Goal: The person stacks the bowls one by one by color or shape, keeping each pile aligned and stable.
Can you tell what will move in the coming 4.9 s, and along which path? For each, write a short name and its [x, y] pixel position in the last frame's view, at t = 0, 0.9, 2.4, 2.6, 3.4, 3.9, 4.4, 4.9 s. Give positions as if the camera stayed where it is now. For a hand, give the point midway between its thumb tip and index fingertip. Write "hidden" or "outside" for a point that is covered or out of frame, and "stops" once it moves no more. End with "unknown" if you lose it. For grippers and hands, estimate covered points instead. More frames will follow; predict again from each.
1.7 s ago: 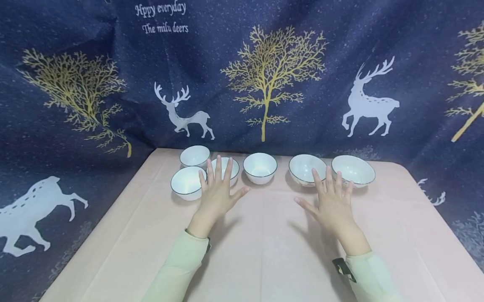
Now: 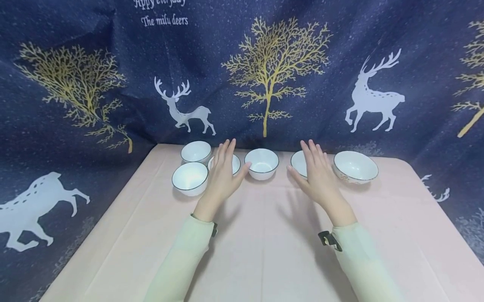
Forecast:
left hand: [241, 151] [240, 150] [242, 158] [244, 160] [249, 161] [249, 162] unknown
right hand: [295, 154] [286, 143] [275, 150] [275, 152] [276, 156] [278, 158] [278, 160] [279, 166]

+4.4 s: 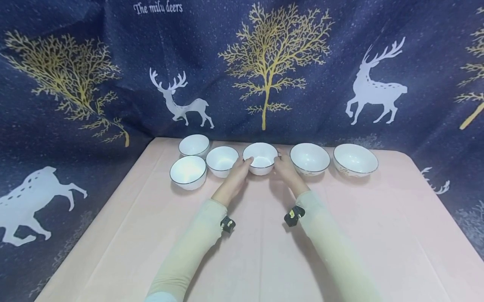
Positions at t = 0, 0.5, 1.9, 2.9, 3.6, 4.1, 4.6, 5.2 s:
white bowl with dark rim: [260, 159] [260, 161] [273, 194] [275, 204] stops
right hand: [277, 153] [278, 160] [291, 191] [293, 203] [294, 195] stops

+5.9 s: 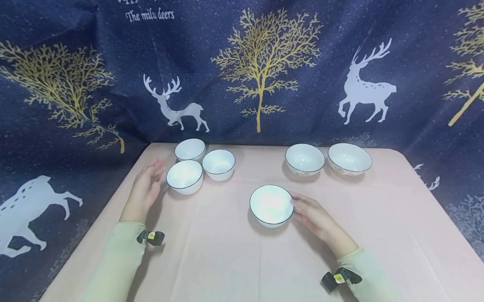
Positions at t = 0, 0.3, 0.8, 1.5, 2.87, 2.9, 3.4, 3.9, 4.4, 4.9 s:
white bowl with dark rim: [185, 177] [185, 177] [185, 177] [184, 178] [187, 180] [187, 180] [190, 182] [212, 181] [238, 180] [258, 187]
left hand: [154, 161] [155, 165] [164, 173] [168, 178] [168, 180] [168, 180] [170, 180] [193, 174] [219, 172] [239, 177]

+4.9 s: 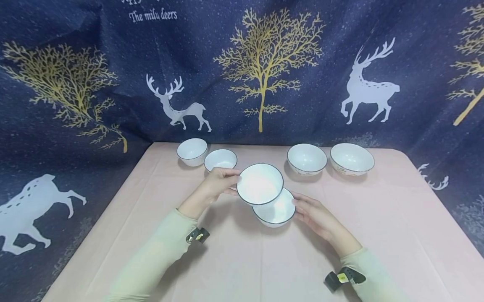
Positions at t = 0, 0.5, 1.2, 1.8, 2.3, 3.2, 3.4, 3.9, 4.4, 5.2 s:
white bowl with dark rim: [260, 186] [268, 193] [270, 197] [273, 201] stops
left hand: [241, 176] [250, 183] [253, 185] [256, 189] [256, 190] [244, 181] [234, 172] [203, 153] [199, 156] [207, 163]

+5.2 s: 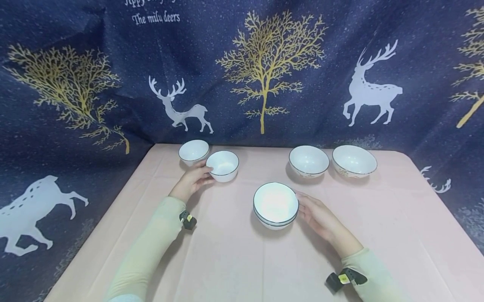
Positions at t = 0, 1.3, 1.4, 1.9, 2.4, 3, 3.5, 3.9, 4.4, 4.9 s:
white bowl with dark rim: [222, 166] [228, 167] [229, 167] [243, 168] [261, 176] [275, 189] [277, 194] [278, 197] [278, 200] [276, 201]
left hand: [209, 165] [212, 165] [213, 165] [224, 164] [242, 169] [256, 180] [259, 184] [260, 186] [261, 188] [257, 190]

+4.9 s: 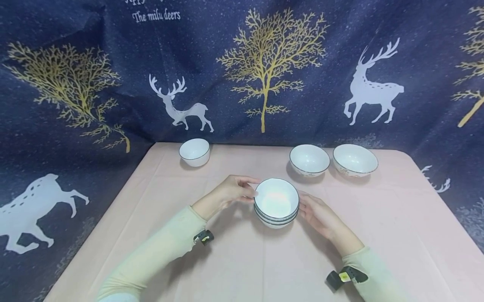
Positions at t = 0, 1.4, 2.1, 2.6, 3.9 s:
left hand: [258, 189] [222, 152] [177, 142] [179, 153] [185, 157]

